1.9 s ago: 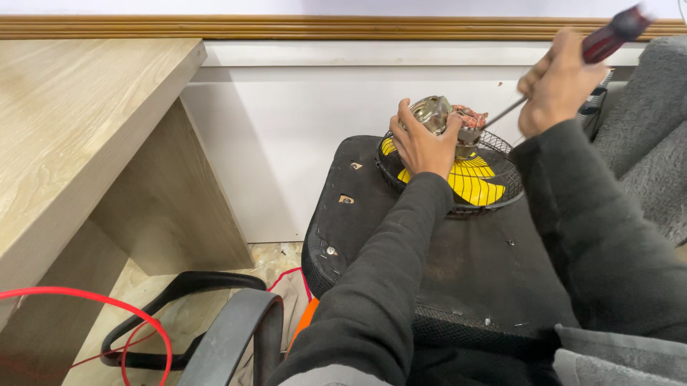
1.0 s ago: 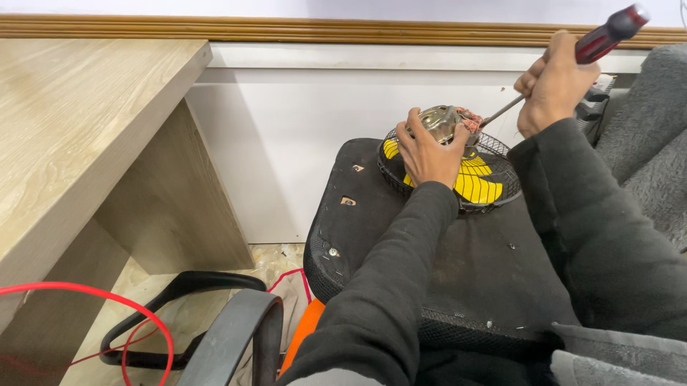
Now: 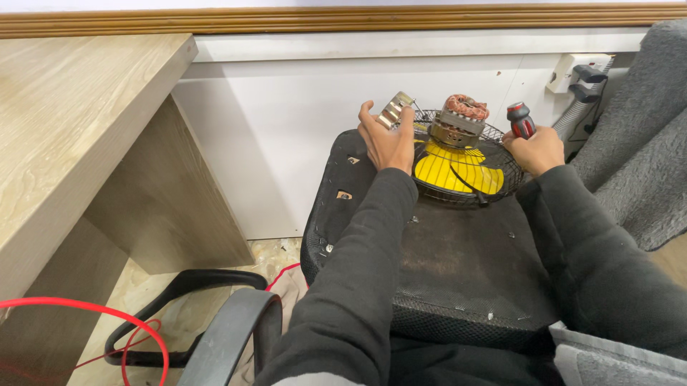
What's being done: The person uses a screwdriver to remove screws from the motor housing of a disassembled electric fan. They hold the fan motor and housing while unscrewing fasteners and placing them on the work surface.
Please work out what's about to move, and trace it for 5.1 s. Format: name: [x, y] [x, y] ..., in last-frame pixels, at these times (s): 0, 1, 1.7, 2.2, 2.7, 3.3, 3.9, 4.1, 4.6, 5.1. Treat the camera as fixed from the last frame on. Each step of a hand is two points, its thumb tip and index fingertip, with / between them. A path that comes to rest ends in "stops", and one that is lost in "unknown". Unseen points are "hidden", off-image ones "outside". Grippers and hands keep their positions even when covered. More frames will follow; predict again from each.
red and black screwdriver: [524, 129] [595, 55] [552, 43] [551, 17] [565, 41] [555, 28] [481, 108] [487, 105] [490, 104] [517, 99]
metal motor housing cover: [395, 110] [426, 94] [438, 101] stops
left hand: [411, 109]/[370, 100] [447, 92]/[405, 88] [463, 100]/[411, 92] stops
right hand: [507, 140]/[511, 139] [572, 24]/[577, 55] [530, 18]/[534, 38] outside/[536, 19] [543, 24]/[547, 46] [522, 15]/[526, 37] [461, 121]/[493, 104] [464, 123]/[483, 122] [470, 123]/[485, 128] [495, 100]/[496, 110]

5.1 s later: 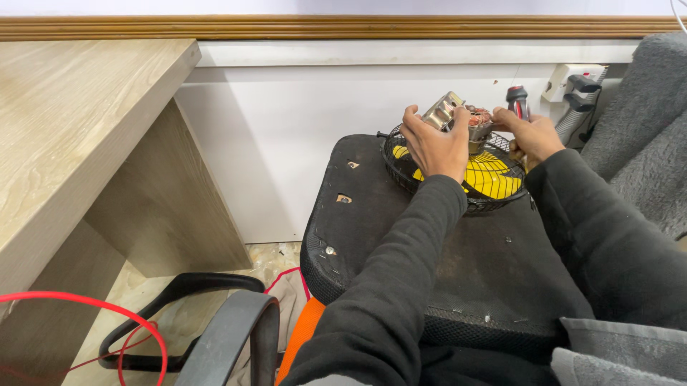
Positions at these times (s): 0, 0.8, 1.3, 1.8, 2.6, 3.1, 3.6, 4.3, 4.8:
red and black screwdriver: [520, 112] [578, 29] [533, 71] [437, 147] [524, 118] [564, 22] [519, 63] [493, 145] [463, 155]
metal motor housing cover: [443, 112] [445, 112] [424, 106] [398, 95] [416, 95] [417, 99] [428, 100] [429, 105] [429, 109]
long thin screw: hidden hidden [451, 98] [424, 86] [443, 92] [443, 97] [452, 102] hidden hidden
left hand: [464, 110]/[414, 105] [465, 111]/[416, 105] [434, 98]/[403, 108] [410, 88]/[381, 96] [432, 92]/[395, 94] [433, 94]/[391, 98] [445, 96]/[399, 96] [451, 106]/[394, 95] [452, 113]/[395, 95]
right hand: [498, 111]/[499, 122] [553, 11]/[558, 32] [505, 84]/[511, 93] [424, 160]/[441, 150] [490, 129]/[507, 145] [533, 9]/[536, 28] [488, 54]/[499, 65] [470, 164]/[478, 152] [460, 124]/[486, 114]

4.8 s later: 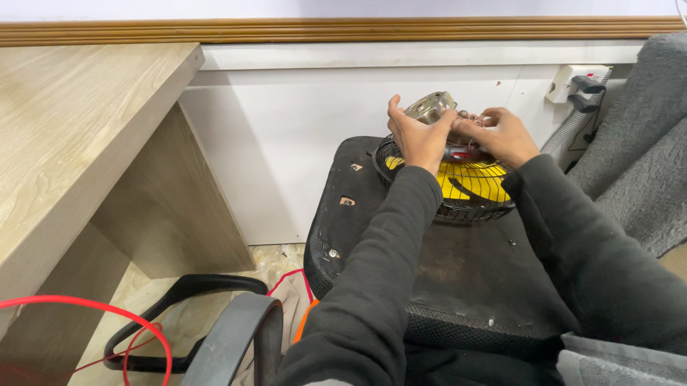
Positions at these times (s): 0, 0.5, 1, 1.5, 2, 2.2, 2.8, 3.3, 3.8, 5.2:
metal motor housing cover: [430, 109] [436, 111] [422, 106] [421, 108] [427, 99] [423, 102] [438, 90] [431, 93] [443, 97] [463, 117]
long thin screw: hidden hidden [447, 106] [446, 108] [454, 105] [458, 103] [468, 99] [460, 93] [472, 102] hidden
left hand: [454, 113]/[396, 96] [460, 116]/[401, 95] [441, 106]/[383, 102] [443, 108]/[386, 100] [446, 100]/[389, 86] [447, 106]/[386, 86] [459, 108]/[397, 72] [448, 104]/[389, 78] [457, 110]/[405, 74] [470, 138]/[466, 105]
right hand: [461, 125]/[488, 114] [455, 136]/[477, 130] [454, 138]/[478, 129] [458, 142]/[479, 127] [462, 148]/[483, 126] [458, 143]/[479, 127] [456, 139]/[479, 124] [457, 138]/[485, 123] [491, 98]/[485, 95] [495, 98]/[489, 104]

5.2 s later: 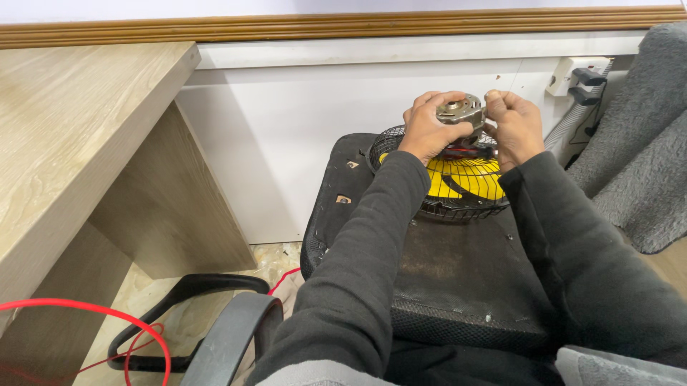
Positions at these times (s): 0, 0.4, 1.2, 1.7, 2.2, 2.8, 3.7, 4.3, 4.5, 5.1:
metal motor housing cover: [459, 112] [450, 105] [454, 102] [462, 105] [466, 105] [480, 105] [491, 103] stops
left hand: [467, 133]/[462, 100] [462, 112]/[452, 95] [462, 100]/[455, 91] [459, 97]/[465, 92] [456, 97]/[465, 97] [430, 93]/[446, 93] [484, 115]/[470, 134] [471, 117]/[467, 128] [475, 112]/[474, 124] [466, 117]/[459, 124]
right hand: [492, 92]/[486, 98] [494, 115]/[492, 104] [454, 125]/[452, 123] [456, 126]/[454, 128] [471, 113]/[461, 128] [506, 118]/[504, 123] [518, 120]/[512, 127] [514, 120]/[511, 125] stops

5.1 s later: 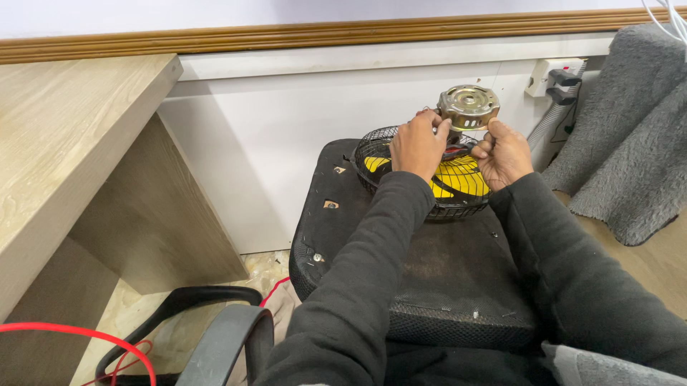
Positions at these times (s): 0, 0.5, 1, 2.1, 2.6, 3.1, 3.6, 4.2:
metal motor housing cover: [468, 107] [465, 108] [462, 108] [473, 109] [483, 105] [486, 104] [488, 107] [489, 112]
long thin screw: [435, 130] [438, 134] [437, 134] [400, 120] [407, 124] [406, 121] [404, 118] hidden
left hand: [447, 121]/[440, 128] [449, 125]/[440, 130] [446, 126]/[435, 133] [407, 112]/[404, 116] [420, 113]/[416, 124] [443, 121]/[417, 113] [408, 102]/[419, 110] [407, 140]/[406, 135]
right hand: [491, 123]/[491, 128] [489, 121]/[489, 126] [486, 120]/[485, 126] [500, 121]/[495, 126] [506, 122]/[502, 130] [508, 123]/[502, 128] stops

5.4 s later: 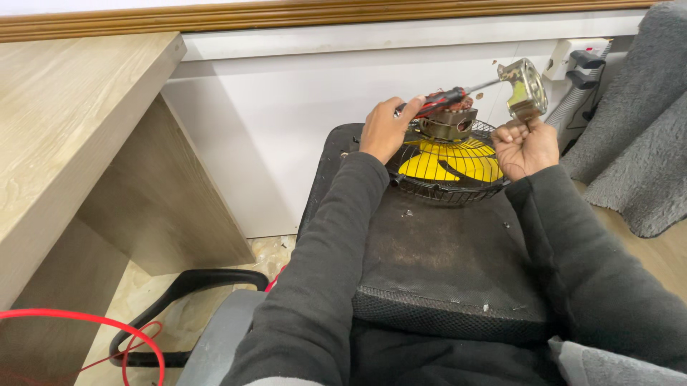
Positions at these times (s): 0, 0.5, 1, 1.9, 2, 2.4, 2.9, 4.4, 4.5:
red and black screwdriver: [444, 99] [394, 83] [386, 69] [427, 95] [426, 94] [423, 95] [420, 96] [423, 102] [427, 101]
metal motor housing cover: [524, 89] [497, 101] [494, 100] [493, 101] [493, 100] [492, 101] stops
left hand: [419, 100]/[407, 122] [354, 92]/[379, 111] [409, 91]/[409, 99] [409, 124]/[397, 111] [408, 121]/[397, 108] [400, 118]/[397, 111] [399, 122]/[392, 112] [398, 132]/[395, 126] [400, 132]/[396, 125]
right hand: [526, 115]/[524, 113] [521, 114]/[518, 119] [521, 113]/[516, 116] [519, 111]/[516, 116] [520, 111]/[515, 115] stops

